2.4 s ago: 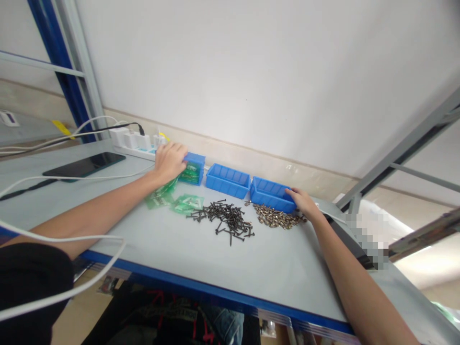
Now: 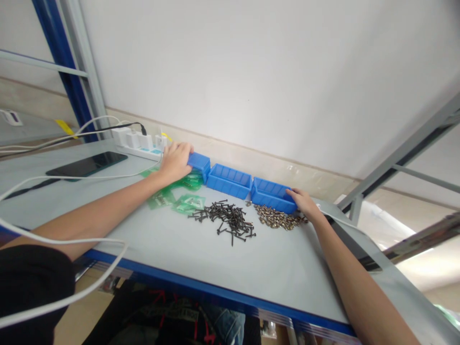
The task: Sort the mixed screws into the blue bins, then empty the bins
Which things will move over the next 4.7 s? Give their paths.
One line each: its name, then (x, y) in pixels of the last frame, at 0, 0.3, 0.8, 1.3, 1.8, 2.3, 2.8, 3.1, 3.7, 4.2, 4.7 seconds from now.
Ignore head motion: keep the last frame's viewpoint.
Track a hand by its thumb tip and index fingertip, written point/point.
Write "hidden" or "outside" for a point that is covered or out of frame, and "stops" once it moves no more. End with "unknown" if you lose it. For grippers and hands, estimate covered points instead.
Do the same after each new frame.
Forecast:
bunch of small green plastic packets: (184, 182) (183, 184) (177, 187) (173, 191) (172, 192) (171, 194) (168, 198) stops

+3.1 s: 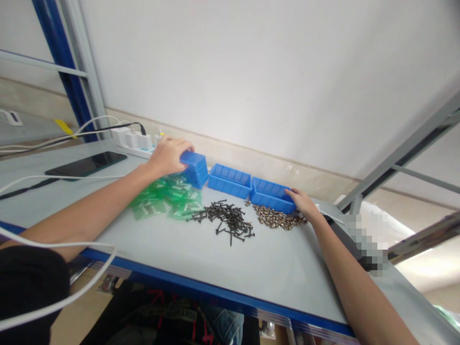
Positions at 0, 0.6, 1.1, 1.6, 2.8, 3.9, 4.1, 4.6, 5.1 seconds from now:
blue plastic bin: (188, 168) (187, 169) (185, 167) (183, 167) (201, 181) (185, 144) (185, 151) (185, 159) (185, 169)
left hand: (185, 163)/(192, 154) (185, 162)/(190, 156) (183, 158)/(189, 153) (184, 155)/(188, 152) (198, 171)/(207, 163) (178, 138)/(172, 115) (174, 140)/(174, 125) (176, 139)/(170, 137) (171, 140)/(168, 152)

